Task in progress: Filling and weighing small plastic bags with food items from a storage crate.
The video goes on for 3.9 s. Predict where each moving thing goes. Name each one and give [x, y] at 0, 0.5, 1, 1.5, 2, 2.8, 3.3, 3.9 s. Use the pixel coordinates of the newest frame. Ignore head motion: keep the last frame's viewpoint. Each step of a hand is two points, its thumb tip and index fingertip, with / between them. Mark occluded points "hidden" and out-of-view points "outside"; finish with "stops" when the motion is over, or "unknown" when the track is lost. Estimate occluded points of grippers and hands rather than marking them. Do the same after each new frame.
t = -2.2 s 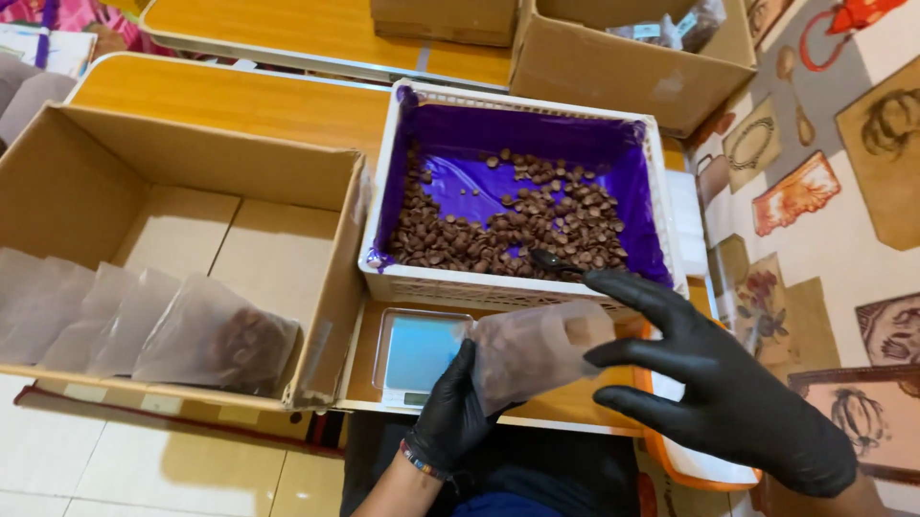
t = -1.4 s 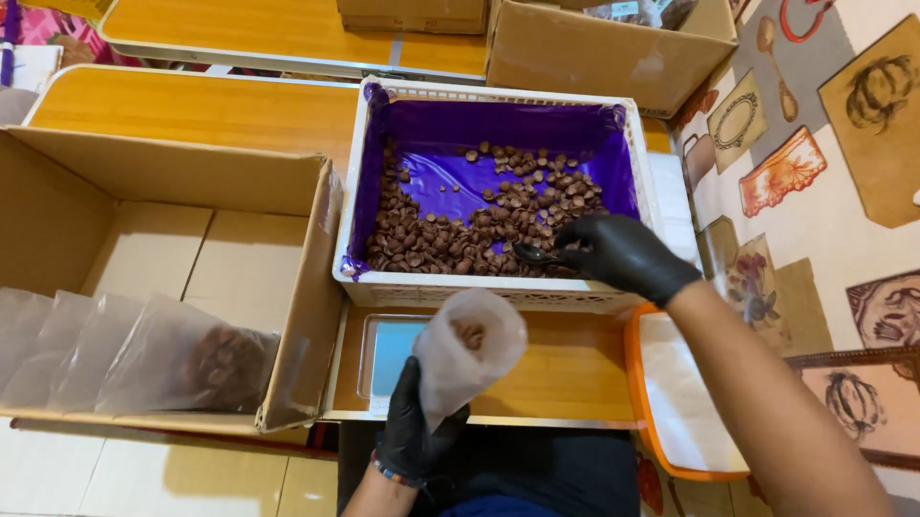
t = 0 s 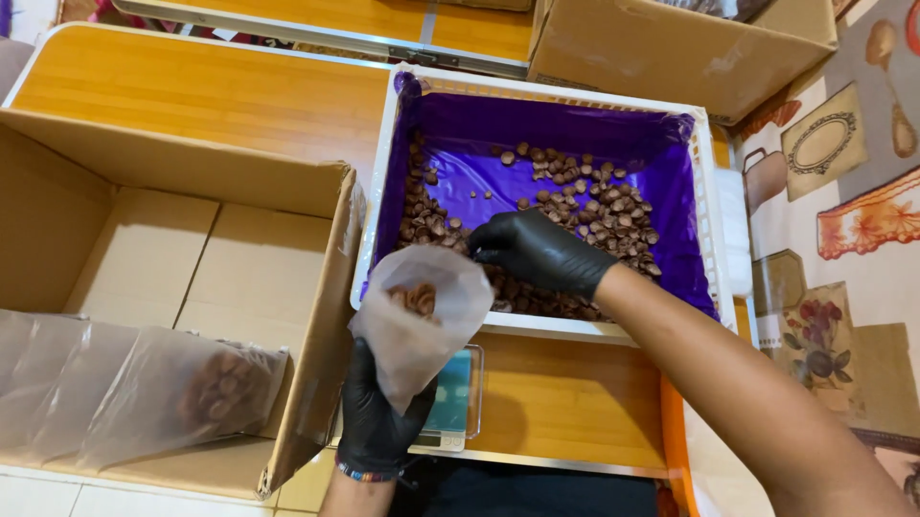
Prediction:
translucent plastic bag of chocolate cereal: [417, 322] [489, 277] [498, 289] [501, 348] [549, 439] [481, 454] [459, 457] [549, 507]
small black spoon: [471, 253] [617, 171] [615, 158] [575, 293] stops
left hand: [361, 335]/[399, 300] [451, 304]/[457, 260] [437, 308]/[467, 285] [436, 349]/[478, 326] [472, 402]/[515, 379] [410, 499]/[396, 453] [397, 482]/[384, 446] [466, 455]/[483, 415]
right hand: [473, 259]/[462, 253] [663, 179]/[642, 147] [683, 181]/[682, 149] [594, 289]/[572, 256] [597, 417]/[577, 390] [510, 422]/[485, 397] [485, 437]/[466, 412] [575, 490]/[545, 477]

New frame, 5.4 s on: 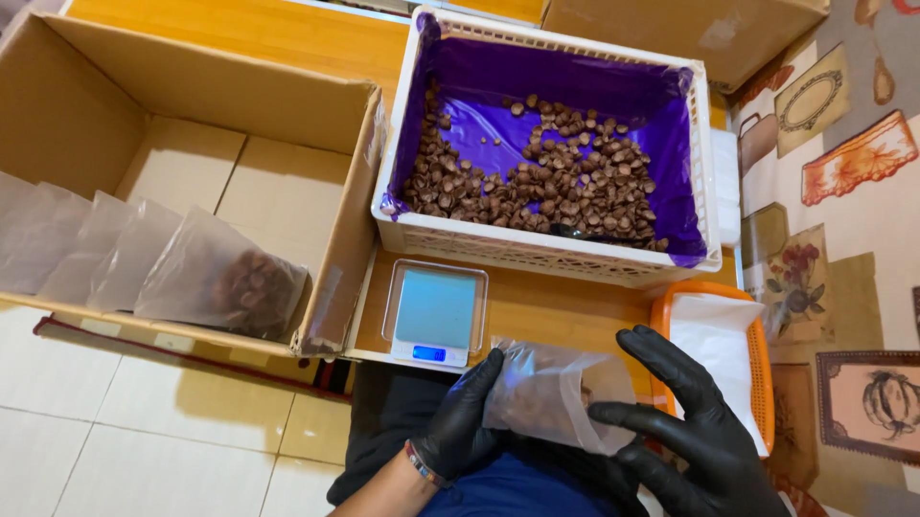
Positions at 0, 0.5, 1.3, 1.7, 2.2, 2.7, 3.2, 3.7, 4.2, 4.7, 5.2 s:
translucent plastic bag of chocolate cereal: [556, 395] [544, 400] [462, 302] stops
left hand: [499, 353]/[524, 347] [468, 352]/[524, 357] [372, 357]/[382, 347] [387, 347]/[385, 326] [386, 363]/[387, 336] [385, 368]/[386, 341] [385, 368]/[387, 341] [387, 368]/[387, 342] [387, 368]/[387, 342] [386, 369]/[386, 342] [387, 389]/[384, 379]
right hand: [625, 450]/[598, 406] [594, 387]/[569, 374] [526, 298]/[512, 288] [510, 310]/[502, 289] [577, 313]/[563, 302] [564, 330]/[551, 318] [547, 330]/[535, 318] [528, 333]/[524, 314] [526, 330]/[522, 313] [524, 331]/[521, 313] [519, 318]/[520, 323]

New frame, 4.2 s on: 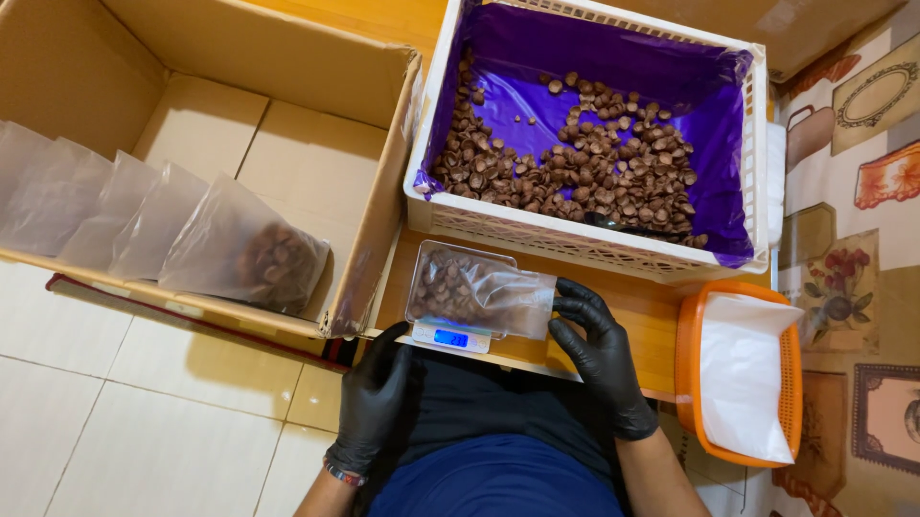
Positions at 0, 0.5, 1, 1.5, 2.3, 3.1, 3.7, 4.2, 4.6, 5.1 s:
translucent plastic bag of chocolate cereal: [482, 294] [482, 294] [483, 290] [551, 316] [511, 314] [438, 298] [422, 288] [426, 280] [434, 265] [444, 242]
small black spoon: [609, 221] [609, 221] [609, 221] [608, 219] [605, 217] [586, 191] [495, 127] [479, 160] [480, 158] [525, 127]
left hand: [406, 352]/[406, 326] [405, 354]/[406, 326] [406, 374]/[402, 363] [442, 345]/[505, 369] [458, 327]/[482, 297] [406, 307]/[434, 284] [383, 277]/[409, 253] [383, 273]/[407, 247] [448, 298]/[408, 250] [399, 261]/[415, 241]
right hand: [552, 323]/[548, 305] [549, 323]/[547, 305] [547, 311]/[548, 317] [563, 305]/[573, 316] [604, 226]/[604, 214] [607, 188]/[601, 192] [504, 127]/[518, 132] [507, 161]/[478, 171] [491, 172]/[472, 165] [538, 135]/[522, 121]

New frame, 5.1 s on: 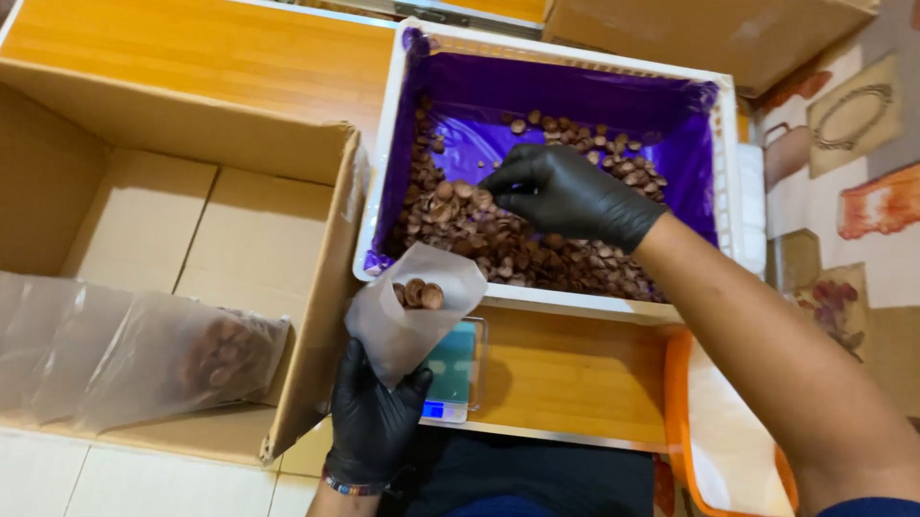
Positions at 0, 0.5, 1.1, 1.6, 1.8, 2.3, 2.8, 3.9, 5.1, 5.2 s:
translucent plastic bag of chocolate cereal: [413, 309] [481, 254] [486, 245] [417, 285] [411, 289] [405, 284] [456, 254] [477, 295] [512, 458] [511, 446]
small black spoon: [482, 195] [624, 163] [604, 157] [546, 243] [509, 240] [482, 237] [597, 169] [590, 267] [584, 273] [584, 273]
left hand: [360, 345]/[380, 315] [435, 298]/[441, 262] [433, 284]/[467, 264] [365, 322]/[411, 293] [364, 324]/[398, 292] [351, 328]/[388, 292] [414, 305]/[425, 269] [432, 332]/[454, 302] [448, 438]/[487, 407] [434, 422]/[492, 403]
right hand: [497, 202]/[478, 187] [690, 172]/[663, 148] [704, 175]/[694, 140] [580, 246]/[570, 239] [535, 238]/[525, 242] [494, 237]/[482, 233] [644, 181]/[635, 156] [615, 261]/[614, 233] [555, 466]/[508, 456] [546, 457]/[503, 451]

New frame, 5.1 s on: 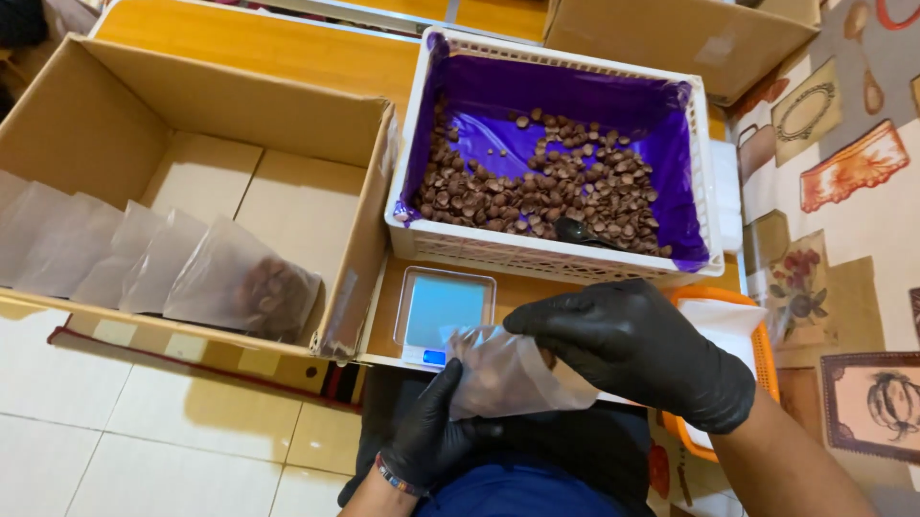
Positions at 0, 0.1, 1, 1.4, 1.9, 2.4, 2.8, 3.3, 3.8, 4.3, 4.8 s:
translucent plastic bag of chocolate cereal: [515, 373] [513, 363] [459, 310] [461, 313] [461, 313] [461, 313] [461, 313] [462, 313] [508, 309] [557, 298] [602, 276]
left hand: [458, 360]/[493, 344] [446, 348]/[497, 339] [395, 347]/[389, 326] [380, 356]/[383, 369] [417, 394]/[409, 409] [417, 394]/[409, 413] [418, 391]/[404, 414] [415, 391]/[409, 410] [402, 386]/[407, 393] [549, 311]/[563, 266] [586, 258]/[611, 244]
right hand: [550, 329]/[512, 324] [543, 328]/[508, 317] [520, 292]/[496, 278] [555, 306]/[543, 281] [565, 347]/[553, 333] [557, 346]/[547, 329] [550, 340]/[541, 321] [517, 342]/[518, 320] [499, 303]/[510, 308] [622, 268]/[612, 264] [638, 202]/[626, 202]

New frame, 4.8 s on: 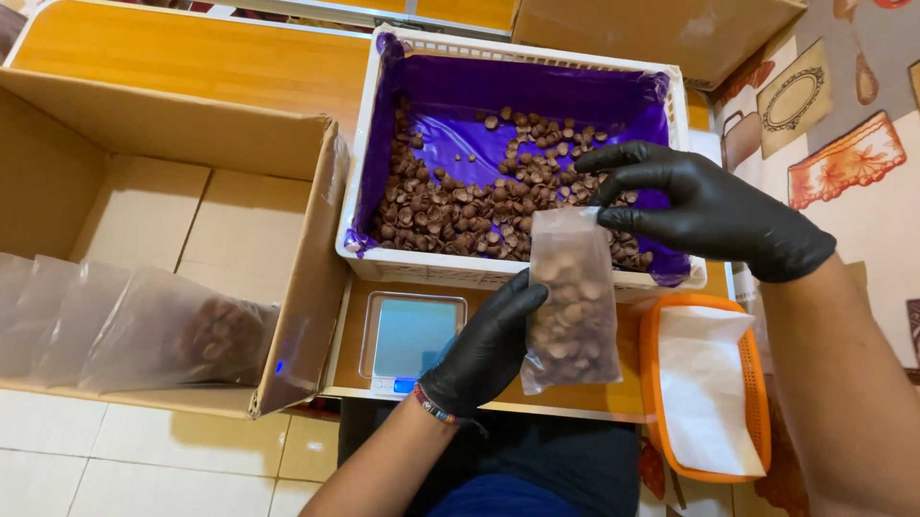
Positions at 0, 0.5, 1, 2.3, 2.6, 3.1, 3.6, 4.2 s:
translucent plastic bag of chocolate cereal: [571, 299] [563, 289] [560, 288] [537, 358] [549, 405] [529, 453] [443, 345] [434, 337]
left hand: [546, 290]/[576, 269] [531, 271]/[558, 248] [530, 272]/[549, 232] [500, 403]/[512, 333] [504, 450]/[523, 381] [455, 430]/[492, 452] [396, 441]/[413, 425] [384, 422]/[387, 426]
right hand: [603, 223]/[591, 221] [584, 213]/[575, 209] [580, 209]/[571, 202] [643, 391]/[621, 382] [572, 375]/[537, 342] [557, 422]/[513, 397] [490, 314]/[468, 297] [494, 322]/[480, 306]

